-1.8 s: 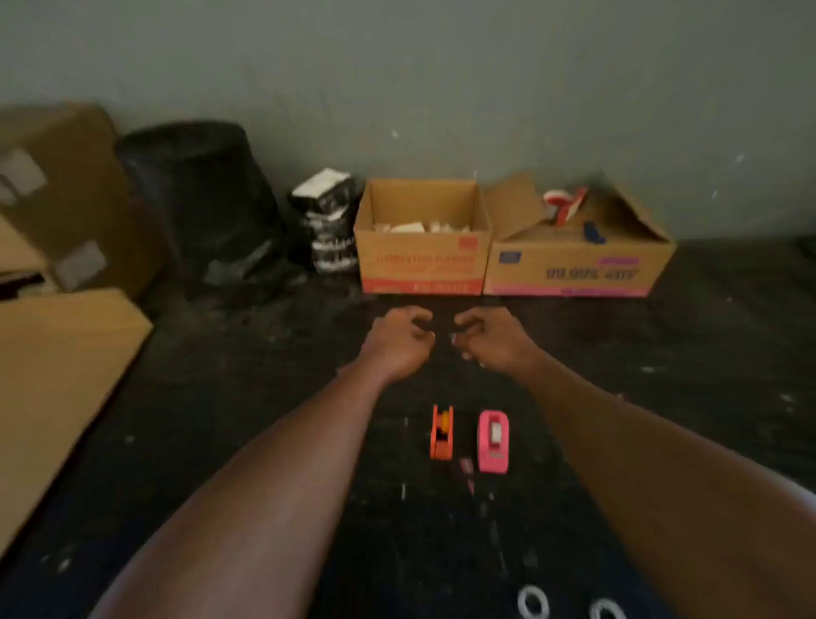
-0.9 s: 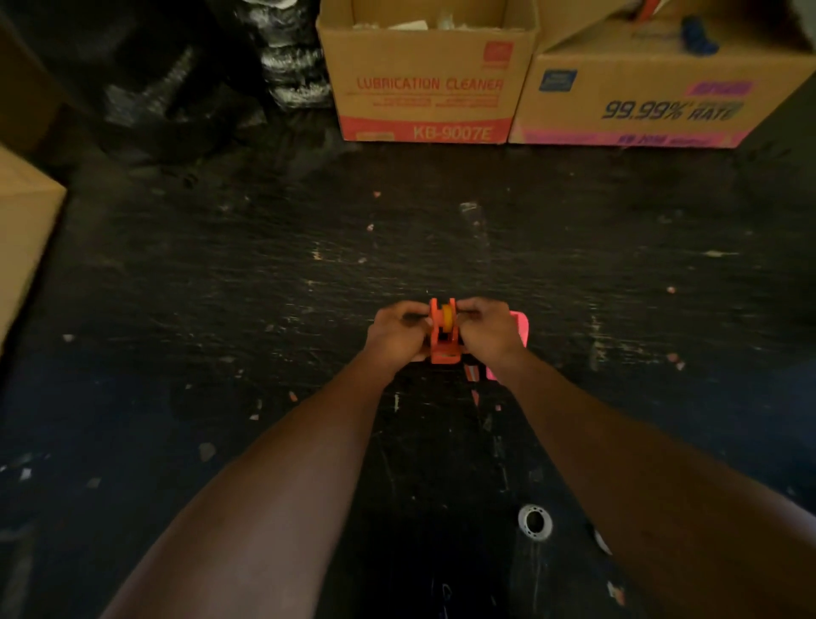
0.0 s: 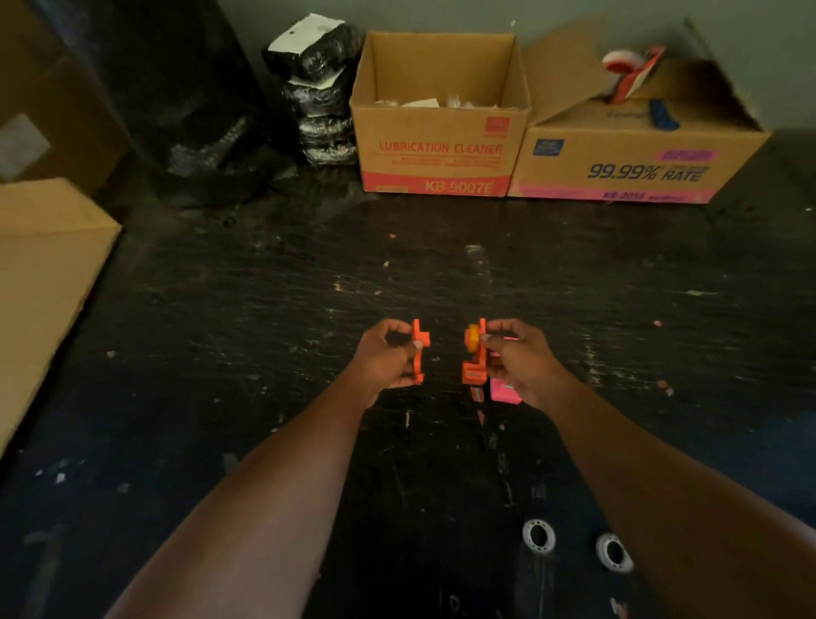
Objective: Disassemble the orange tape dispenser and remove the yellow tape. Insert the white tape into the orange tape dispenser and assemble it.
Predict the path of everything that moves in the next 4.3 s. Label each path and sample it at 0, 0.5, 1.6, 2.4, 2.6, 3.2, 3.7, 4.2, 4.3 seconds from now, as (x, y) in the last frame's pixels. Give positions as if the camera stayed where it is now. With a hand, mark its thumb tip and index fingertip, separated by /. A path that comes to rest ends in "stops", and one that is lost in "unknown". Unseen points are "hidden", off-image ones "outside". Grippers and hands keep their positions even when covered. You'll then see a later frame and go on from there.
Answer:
orange tape dispenser body: (478, 355) (466, 374) (486, 391) (530, 434) (568, 469) (602, 520) (548, 482) (504, 428) (495, 419)
orange dispenser side panel: (418, 351) (411, 373) (401, 378) (401, 378) (401, 378) (401, 378) (401, 378) hidden hidden
yellow tape roll: (472, 338) (459, 360) (443, 414) (431, 455) (428, 464) stops
white tape roll: (539, 536) (539, 536) (539, 536) (539, 536) (539, 536) (535, 522) (523, 459) (486, 409) (477, 397)
left hand: (418, 345)/(416, 331) (416, 384)/(404, 360) (451, 436)/(448, 406) (485, 498)/(481, 440) (533, 542)/(527, 475) (540, 546)/(545, 519) (542, 495)/(534, 451) (487, 403)/(482, 384) (475, 390)/(471, 372)
right hand: (480, 340)/(478, 331) (471, 360)/(466, 349) (489, 378)/(484, 363) (531, 417)/(529, 403) (572, 456)/(567, 437) (605, 504)/(599, 486) (552, 465)/(544, 444) (513, 410)/(506, 391) (502, 400)/(497, 383)

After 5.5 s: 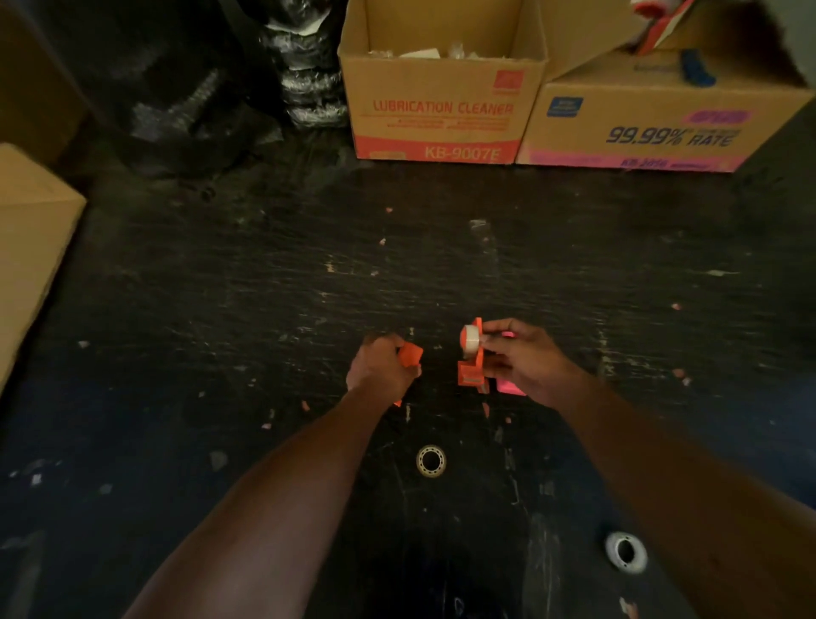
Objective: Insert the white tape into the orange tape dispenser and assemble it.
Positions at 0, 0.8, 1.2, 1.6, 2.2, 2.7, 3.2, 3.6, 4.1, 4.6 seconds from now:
orange tape dispenser body: (476, 359) (477, 350) (480, 349) (474, 352) (474, 358) (476, 359) (472, 358) (475, 368) (466, 380) (467, 382)
orange dispenser side panel: (407, 364) (461, 344) (460, 344) (458, 347) (458, 352) (460, 353) (458, 352) (460, 362) (451, 375) (454, 379)
white tape roll: (469, 340) (477, 331) (475, 329) (472, 335) (472, 341) (473, 342) (471, 341) (472, 352) (460, 364) (464, 366)
left hand: (420, 368)/(407, 344) (466, 335)/(461, 321) (468, 332)/(458, 304) (453, 332)/(455, 325) (458, 338)/(454, 328) (458, 337)/(456, 330) (460, 341)/(457, 328) (454, 342)/(457, 336) (459, 361)/(451, 342) (458, 359)/(463, 341)
right hand: (483, 344)/(477, 329) (489, 334)/(481, 321) (489, 331)/(477, 318) (483, 338)/(477, 326) (480, 344)/(477, 334) (483, 346)/(479, 335) (481, 345)/(477, 335) (480, 356)/(479, 346) (469, 362)/(461, 356) (487, 379)/(475, 375)

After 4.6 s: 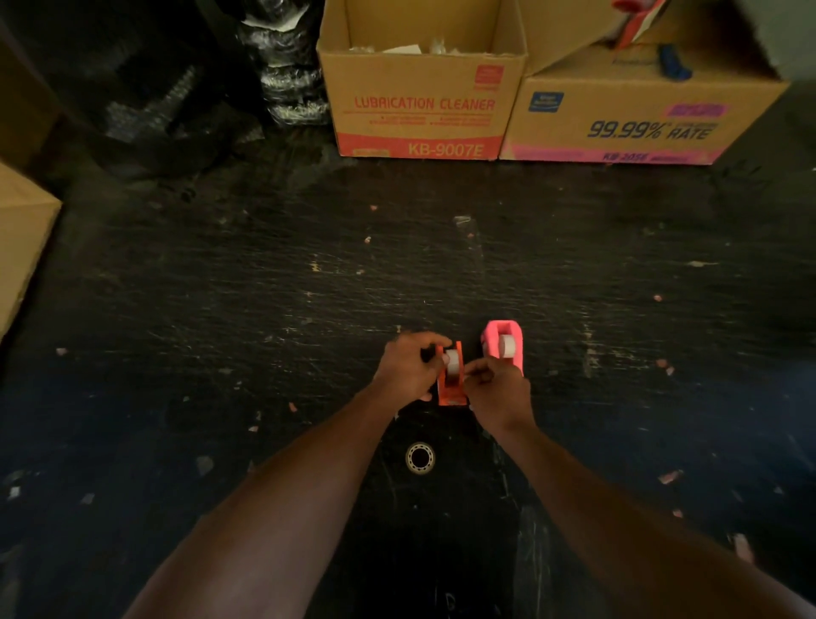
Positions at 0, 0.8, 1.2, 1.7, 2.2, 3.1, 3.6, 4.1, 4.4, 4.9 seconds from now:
left hand: (445, 356)/(450, 338) (452, 354)/(456, 346) (448, 353)/(450, 346) (444, 349)/(450, 346) (446, 355)/(451, 345) (442, 382)/(446, 340) (442, 376)/(450, 336) (442, 374)/(453, 336) (441, 370)/(451, 333) (440, 363)/(447, 317)
right hand: (474, 375)/(462, 371) (463, 390)/(459, 380) (455, 380)/(454, 386) (457, 387)/(454, 387) (459, 384)/(460, 384) (458, 380)/(459, 390) (463, 407)/(462, 410) (459, 397)/(460, 404) (462, 398)/(460, 412) (460, 392)/(462, 401)

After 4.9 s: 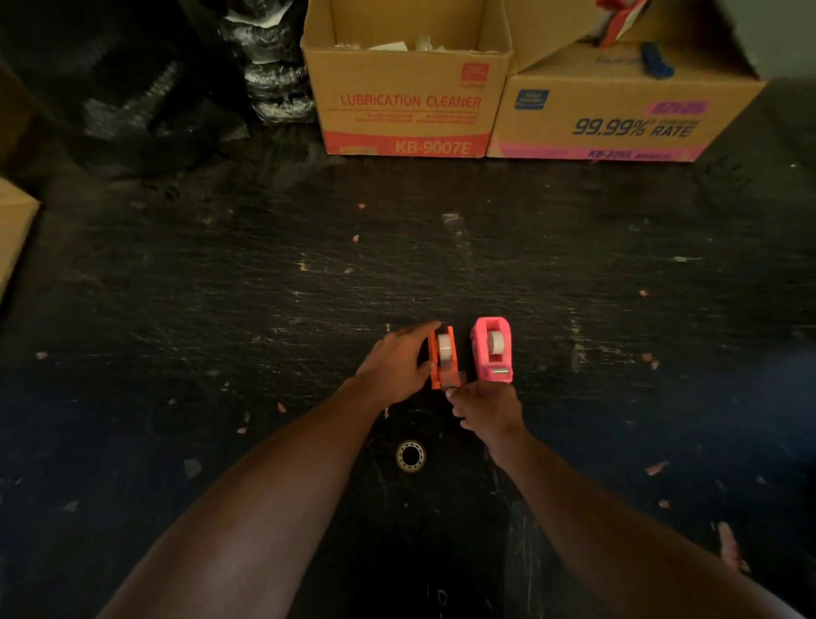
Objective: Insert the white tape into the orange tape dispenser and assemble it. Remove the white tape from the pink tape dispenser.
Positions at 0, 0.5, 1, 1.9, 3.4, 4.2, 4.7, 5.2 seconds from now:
orange tape dispenser body: (447, 361) (454, 377) stops
white tape roll: (496, 342) (496, 342) (496, 342) (506, 345) (480, 457) (491, 484) (487, 480) (484, 491)
small clear tape spindle: hidden hidden hidden (511, 346) (444, 464) (440, 476) (444, 458) (464, 458)
left hand: (430, 360)/(437, 315) (428, 371)/(431, 322) (470, 347)/(471, 305) (478, 349)/(489, 321) (445, 471)/(447, 457) (442, 480)/(445, 470) (434, 460)/(445, 449) (461, 460)/(463, 447)
right hand: (450, 389)/(452, 398) (478, 399)/(473, 401) (515, 356)/(513, 338) (510, 362)/(502, 337) (482, 481)/(477, 449) (492, 510)/(488, 472) (484, 508)/(486, 471) (488, 490)/(492, 451)

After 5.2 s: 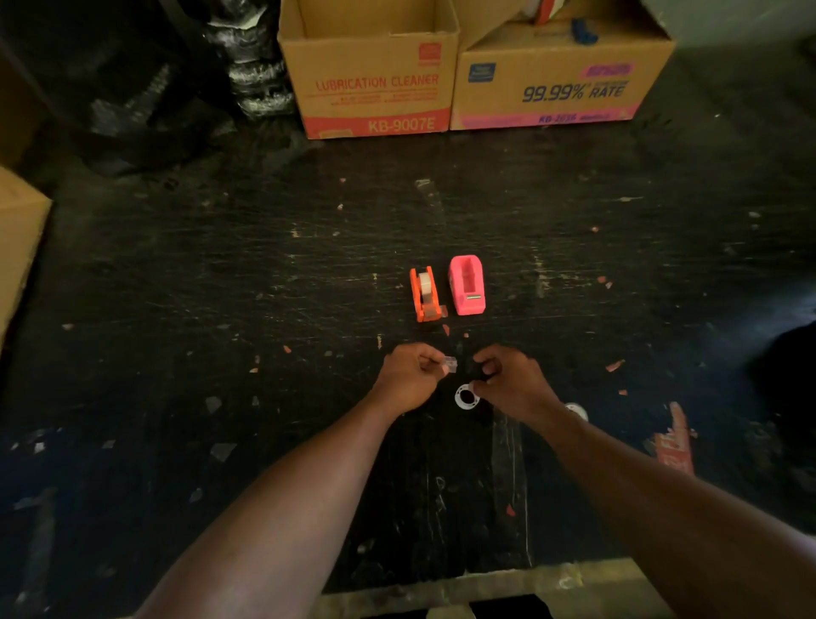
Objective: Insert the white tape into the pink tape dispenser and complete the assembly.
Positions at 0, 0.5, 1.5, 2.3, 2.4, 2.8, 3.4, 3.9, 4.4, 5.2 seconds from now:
white tape roll: (576, 412) (576, 412) (575, 353) (486, 291) (480, 285) (466, 275) (468, 266) (473, 264) (469, 272) (470, 276)
small clear tape spindle: (449, 365) (554, 368) (595, 356) (494, 291) (487, 285) (470, 275) (472, 267) (477, 264) (471, 272) hidden
left hand: (446, 367)/(447, 357) (542, 369)/(547, 364) (580, 368)/(573, 337) (490, 328)/(486, 275) (482, 318)/(484, 267) (473, 292)/(470, 255) (462, 276)/(463, 258) (469, 271)/(466, 259) (465, 276)/(465, 266) (458, 288)/(473, 281)
right hand: (472, 389)/(473, 360) (565, 381)/(563, 367) (602, 357)/(598, 350) (498, 296)/(493, 286) (489, 288)/(485, 281) (474, 280)/(468, 269) (477, 275)/(475, 265) (483, 269)/(479, 263) (476, 270)/(473, 264) (474, 276)/(472, 272)

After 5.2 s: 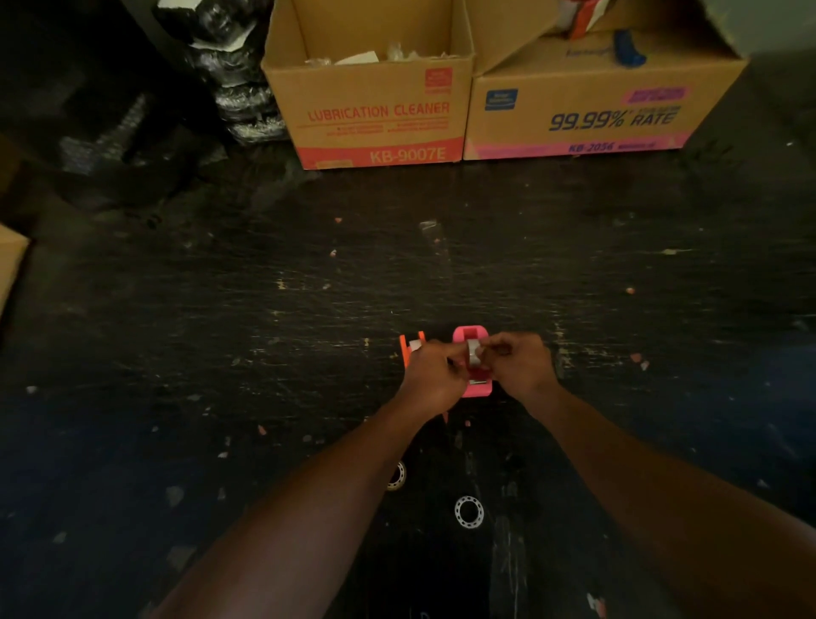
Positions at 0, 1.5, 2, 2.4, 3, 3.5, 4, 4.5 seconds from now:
left hand: (459, 369)/(478, 361) (459, 351)/(470, 335) (468, 354)/(472, 332) (466, 358)/(473, 336) (467, 360)/(474, 334) (467, 361)/(472, 332) (463, 362)/(471, 329) (456, 351)/(453, 306)
right hand: (479, 353)/(477, 346) (473, 363)/(473, 369) (482, 380)/(478, 389) (473, 385)/(473, 400) (471, 397)/(470, 407) (478, 390)/(481, 410) (479, 394)/(480, 412) (486, 386)/(489, 373)

